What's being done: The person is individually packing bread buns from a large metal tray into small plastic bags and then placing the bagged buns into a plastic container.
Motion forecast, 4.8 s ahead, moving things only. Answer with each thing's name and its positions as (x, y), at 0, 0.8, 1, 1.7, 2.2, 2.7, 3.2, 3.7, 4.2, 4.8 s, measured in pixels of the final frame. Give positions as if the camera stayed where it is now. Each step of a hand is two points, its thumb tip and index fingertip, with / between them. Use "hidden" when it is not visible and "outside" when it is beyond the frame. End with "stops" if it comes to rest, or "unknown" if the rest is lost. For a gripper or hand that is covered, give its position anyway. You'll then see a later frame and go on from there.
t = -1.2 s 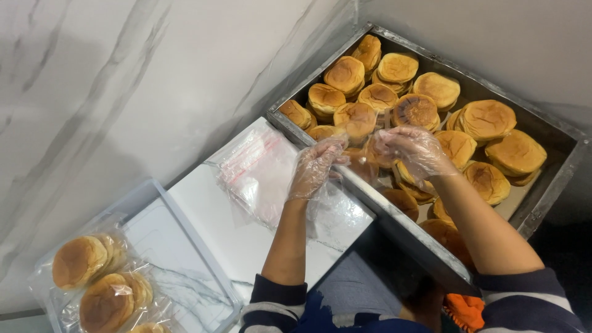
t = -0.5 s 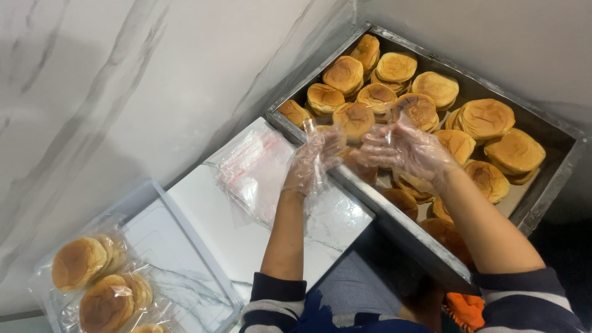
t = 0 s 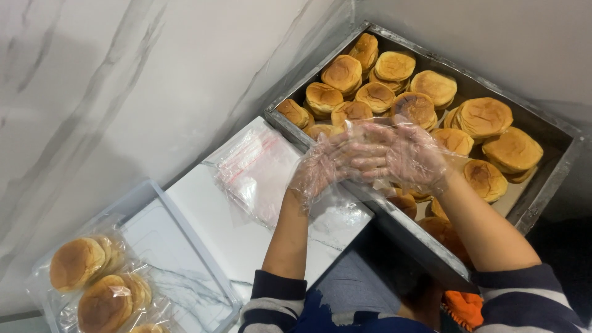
clear plastic bag: (379, 155) (378, 167) (372, 170) (359, 178) (343, 158) (335, 154) (334, 154) (333, 152) (336, 151) (343, 161)
round golden bread bun: (486, 116) (486, 116) (486, 116) (486, 116) (486, 116) (486, 116) (486, 116) (487, 113) (482, 103) (398, 131)
left hand: (323, 136)/(348, 133) (344, 144)/(356, 138) (335, 139)/(346, 125) (317, 133)/(334, 136) (299, 135)/(313, 135) (292, 134)/(300, 134) (289, 136)/(299, 137) (287, 137)/(299, 129) (291, 137)/(303, 134) (305, 138)/(315, 136)
right hand: (401, 120)/(362, 126) (392, 132)/(351, 137) (385, 134)/(346, 138) (374, 145)/(340, 152) (416, 110)/(383, 124) (525, 150)/(549, 128) (507, 154)/(510, 143) (477, 105)/(491, 110) (496, 100)/(495, 95) (421, 132)/(416, 116)

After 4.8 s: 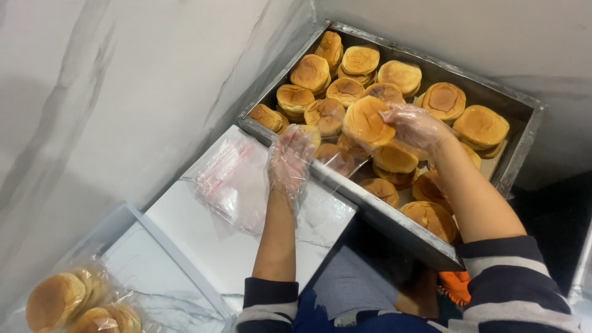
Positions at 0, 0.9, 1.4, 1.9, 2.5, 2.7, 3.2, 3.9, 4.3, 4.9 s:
clear plastic bag: (319, 157) (329, 152) (334, 156) (335, 157) (309, 135) (311, 137) (330, 145) (327, 137) (323, 138) (316, 143)
round golden bread bun: (369, 121) (344, 139) (336, 157) (331, 155) (302, 140) (308, 141) (331, 152) (327, 150) (324, 149) (321, 150)
left hand: (279, 139)/(289, 136) (290, 135)/(306, 134) (299, 130)/(324, 127) (305, 129)/(323, 127) (284, 132)/(291, 129) (286, 133)/(295, 129) (304, 137)/(303, 140) (297, 137)/(295, 140) (297, 137)/(295, 141) (285, 142)/(281, 143)
right hand: (391, 120)/(385, 104) (366, 146)/(351, 124) (359, 146)/(345, 137) (355, 140)/(342, 137) (352, 117)/(342, 136) (340, 132)/(339, 135) (355, 124)/(360, 124) (364, 122)/(367, 120) (361, 126)/(367, 121) (358, 130)/(352, 126)

